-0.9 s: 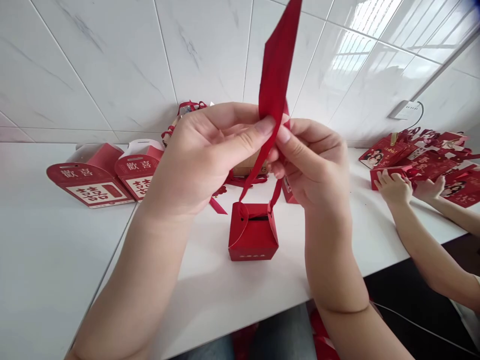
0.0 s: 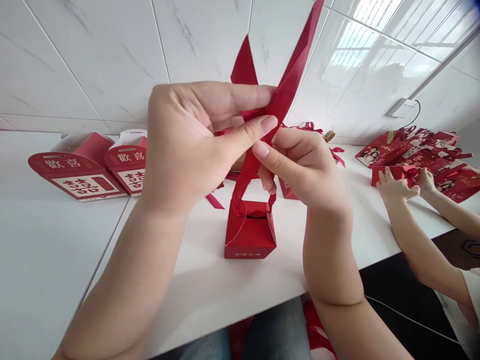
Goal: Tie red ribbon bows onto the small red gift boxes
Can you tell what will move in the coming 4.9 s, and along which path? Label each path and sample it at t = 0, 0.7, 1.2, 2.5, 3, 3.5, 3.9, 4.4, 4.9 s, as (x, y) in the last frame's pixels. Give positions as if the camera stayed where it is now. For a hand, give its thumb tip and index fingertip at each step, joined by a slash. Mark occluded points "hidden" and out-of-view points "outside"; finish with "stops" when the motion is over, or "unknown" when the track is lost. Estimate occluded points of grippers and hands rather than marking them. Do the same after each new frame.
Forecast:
small red gift box: (250, 232) (241, 220) (239, 213) (228, 225) (229, 227) (237, 223) (242, 221) stops
red satin ribbon: (266, 125) (251, 140) (252, 160) (257, 169) (259, 168) (251, 177) (252, 207) (255, 209) (251, 203)
left hand: (276, 116)/(282, 92) (246, 155)/(253, 123) (246, 177)/(244, 174) (271, 152)/(268, 165) (272, 153)/(263, 165) (233, 160)/(211, 167) (207, 189)/(191, 191) (240, 216)/(234, 201) (236, 207)/(229, 208)
right hand: (253, 147)/(261, 174) (275, 122)/(258, 145) (255, 151)/(275, 175) unknown

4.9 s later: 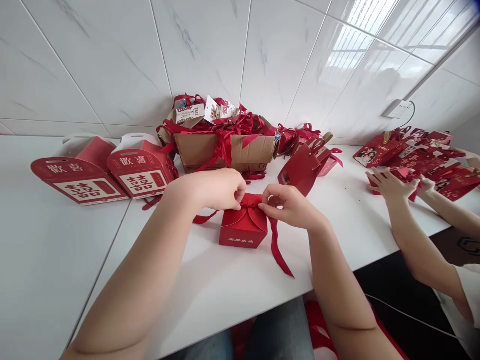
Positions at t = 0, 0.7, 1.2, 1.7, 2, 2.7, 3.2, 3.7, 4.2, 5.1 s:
small red gift box: (243, 222) (243, 223) (243, 224) (244, 224) (250, 223) (256, 222) (253, 223) (254, 224) (253, 222) (252, 221)
red satin ribbon: (253, 205) (249, 210) (252, 214) (255, 205) (261, 206) (267, 193) (264, 201) (261, 207) (259, 202) (260, 203)
left hand: (239, 209)/(232, 210) (231, 212)/(225, 213) (232, 215)/(224, 213) (232, 214)/(223, 213) (238, 213)/(228, 213) (260, 185)/(264, 184) (260, 184)/(268, 178) (271, 194)/(268, 174) (262, 182)/(259, 184) (252, 203)/(245, 204)
right hand: (262, 207)/(267, 209) (264, 216)/(258, 214) (274, 225)/(274, 232) (273, 204)/(272, 205) (285, 191)/(298, 206) (276, 201)/(270, 191) (262, 201)/(259, 201) (258, 198)/(257, 201) (260, 200)/(257, 200) (264, 205)/(261, 206)

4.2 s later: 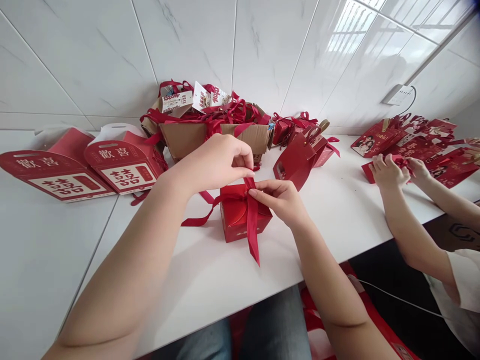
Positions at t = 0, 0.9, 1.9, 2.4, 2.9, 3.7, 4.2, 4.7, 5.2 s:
small red gift box: (244, 215) (242, 214) (252, 215) (254, 215) (250, 211) (248, 205) (252, 203) stops
red satin ribbon: (250, 194) (251, 195) (264, 193) (262, 191) (260, 185) (261, 188) (260, 181) (260, 177) (261, 174)
left hand: (252, 173)/(249, 175) (243, 196)/(236, 196) (251, 194)/(247, 197) (263, 178)/(264, 185) (263, 163)/(260, 157) (262, 175)/(251, 177) (264, 183)/(260, 173) (261, 179)/(257, 172) (259, 176)/(259, 166)
right hand: (251, 192)/(248, 192) (255, 198)/(253, 198) (262, 189)/(254, 188) (262, 195)/(255, 198) (256, 185)/(255, 198) (257, 184)/(256, 183) (261, 180)/(259, 180) (262, 180)/(260, 180) (265, 179)/(261, 184)

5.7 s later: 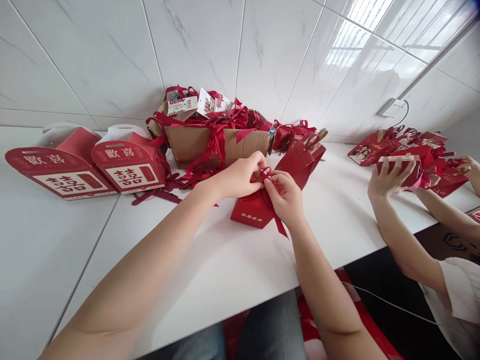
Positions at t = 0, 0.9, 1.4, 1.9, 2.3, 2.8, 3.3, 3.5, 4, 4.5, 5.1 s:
red satin ribbon: (265, 180) (263, 178) (265, 178) (261, 185) (252, 184) (253, 183) (253, 183) (254, 186) (254, 184) (250, 184) (250, 183)
left hand: (263, 184)/(263, 173) (262, 180)/(261, 166) (260, 178)/(259, 171) (256, 183)/(255, 187) (246, 183)/(247, 186) (246, 183)/(245, 185) (244, 184)/(244, 184) (245, 184)/(244, 184) (244, 184)/(246, 184) (242, 181)/(246, 179) (246, 178)/(247, 180)
right hand: (266, 180)/(266, 186) (267, 180)/(265, 182) (266, 177)/(260, 185) (262, 180)/(255, 186) (263, 191)/(263, 183) (268, 193)/(267, 186) (269, 198)/(270, 201) (269, 193)/(273, 204) (261, 184)/(256, 178) (267, 188)/(249, 184) (268, 190)/(249, 184)

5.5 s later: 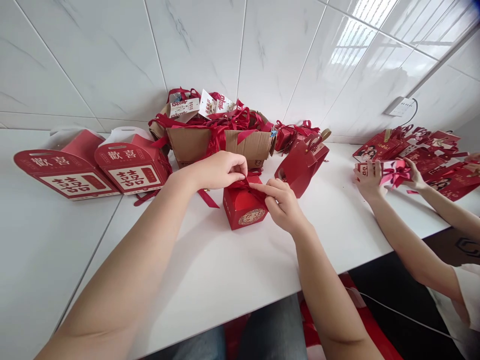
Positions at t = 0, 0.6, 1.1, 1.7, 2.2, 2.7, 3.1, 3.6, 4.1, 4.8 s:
red satin ribbon: (248, 184) (250, 187) (252, 192) (249, 193) (252, 191) (249, 189) (248, 188) (248, 195) (247, 199) (252, 196)
left hand: (242, 179)/(244, 180) (243, 181)/(248, 182) (247, 188)/(241, 187) (246, 189)/(242, 188) (248, 188)/(245, 187) (245, 182)/(246, 184) (241, 181)/(241, 183) (247, 187)/(245, 189) (253, 187)/(251, 189) (244, 196)/(246, 192)
right hand: (269, 195)/(248, 186) (261, 194)/(278, 190) (266, 212)/(268, 211) (245, 217)/(247, 222) (261, 196)/(252, 187) (265, 195)/(250, 189) (266, 200)/(247, 189) (269, 209)/(248, 196) (271, 212)/(246, 204) (275, 206)/(257, 194)

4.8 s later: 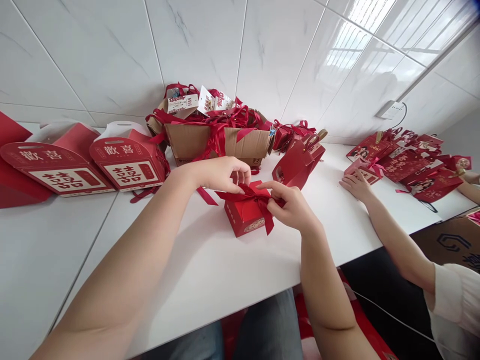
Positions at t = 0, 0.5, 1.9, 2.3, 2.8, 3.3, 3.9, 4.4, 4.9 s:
left hand: (244, 193)/(246, 190) (258, 191)/(242, 190) (246, 187)/(237, 186) (247, 194)/(234, 191) (248, 189)/(242, 188) (244, 182)/(241, 181) (245, 177)/(239, 176) (244, 179)/(239, 178) (253, 170)/(251, 167)
right hand: (273, 203)/(257, 191) (273, 203)/(251, 194) (276, 178)/(276, 178) (284, 176)/(282, 183) (261, 199)/(244, 198) (274, 184)/(262, 172) (268, 201)/(250, 188) (269, 205)/(248, 191) (273, 182)/(264, 180)

